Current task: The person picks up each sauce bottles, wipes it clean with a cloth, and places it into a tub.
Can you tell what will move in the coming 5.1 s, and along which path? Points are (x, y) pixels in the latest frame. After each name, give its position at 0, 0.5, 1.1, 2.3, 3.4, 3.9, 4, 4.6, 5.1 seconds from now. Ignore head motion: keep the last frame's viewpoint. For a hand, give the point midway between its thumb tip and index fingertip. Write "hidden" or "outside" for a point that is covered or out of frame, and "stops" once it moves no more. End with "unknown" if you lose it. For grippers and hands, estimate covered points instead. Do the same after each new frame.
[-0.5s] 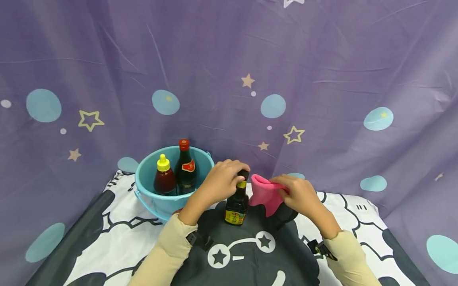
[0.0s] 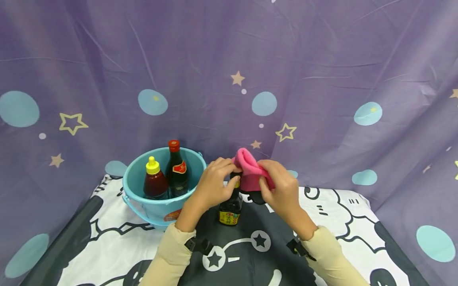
pink cloth: (251, 170) (239, 168) (243, 174) (243, 184) (243, 188) (244, 192) (244, 192) (248, 198) (248, 198)
right hand: (256, 169) (238, 179) (242, 187) (237, 196) (238, 200) (240, 202) (241, 202) (244, 211) (244, 214)

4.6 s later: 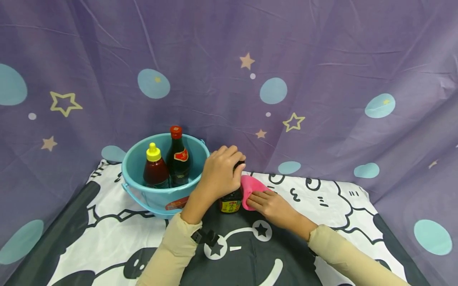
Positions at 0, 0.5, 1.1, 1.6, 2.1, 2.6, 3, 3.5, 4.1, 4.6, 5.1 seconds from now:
pink cloth: (251, 189) (251, 190) (259, 169) (244, 166) (247, 161) (248, 173) (247, 179) (247, 180) stops
right hand: (246, 203) (246, 205) (265, 167) (238, 175) (244, 178) (242, 187) (240, 194) (239, 196) (240, 196) (243, 196) (244, 198)

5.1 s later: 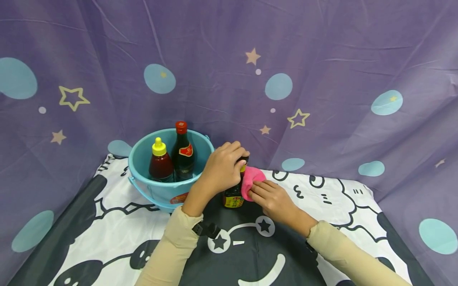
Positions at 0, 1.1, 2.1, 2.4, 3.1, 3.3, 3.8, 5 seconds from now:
pink cloth: (251, 180) (253, 181) (256, 188) (256, 188) (256, 167) (251, 167) (249, 166) (250, 173)
right hand: (248, 193) (250, 196) (249, 206) (259, 198) (260, 164) (250, 168) (247, 173) (243, 189)

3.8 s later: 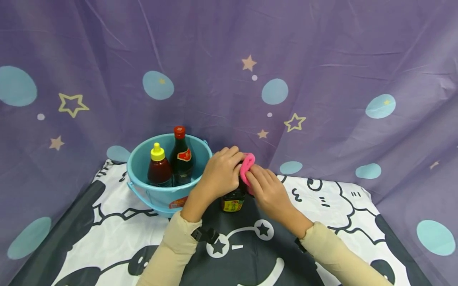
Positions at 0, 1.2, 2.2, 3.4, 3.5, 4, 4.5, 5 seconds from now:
pink cloth: (247, 169) (248, 176) (250, 184) (256, 195) stops
right hand: (245, 177) (241, 192) (244, 199) (246, 215) (245, 216) (249, 213) (252, 209) (256, 204)

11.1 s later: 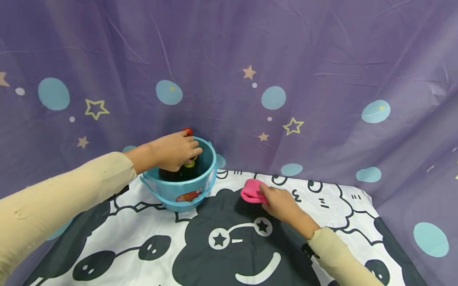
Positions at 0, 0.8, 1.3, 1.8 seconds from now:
right hand: (258, 197) (249, 197) (243, 213) (243, 213)

